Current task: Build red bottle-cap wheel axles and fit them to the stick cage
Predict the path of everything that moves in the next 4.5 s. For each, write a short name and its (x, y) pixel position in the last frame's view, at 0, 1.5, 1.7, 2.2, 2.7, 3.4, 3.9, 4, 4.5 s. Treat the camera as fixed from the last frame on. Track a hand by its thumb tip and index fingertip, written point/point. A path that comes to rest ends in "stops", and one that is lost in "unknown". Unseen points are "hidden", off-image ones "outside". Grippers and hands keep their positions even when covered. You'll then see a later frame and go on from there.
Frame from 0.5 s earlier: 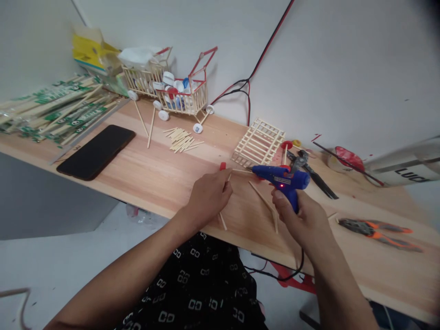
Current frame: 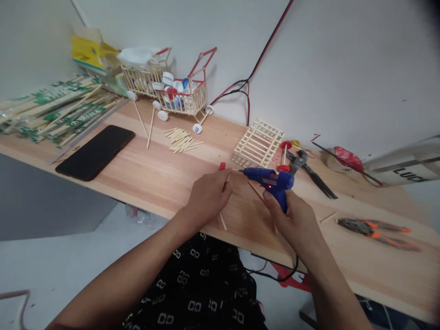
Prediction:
blue hot glue gun: (274, 182) (273, 182) (273, 182) (273, 182) (273, 182) (273, 182) (274, 181) (274, 181) (295, 180)
right hand: (265, 194)/(270, 201) (265, 194)/(270, 201) (264, 194)/(269, 199) (264, 195)/(267, 196) (264, 195)/(267, 195) (264, 195)/(268, 200) (266, 194)/(268, 197) (266, 194)/(269, 197) (279, 195)/(275, 195)

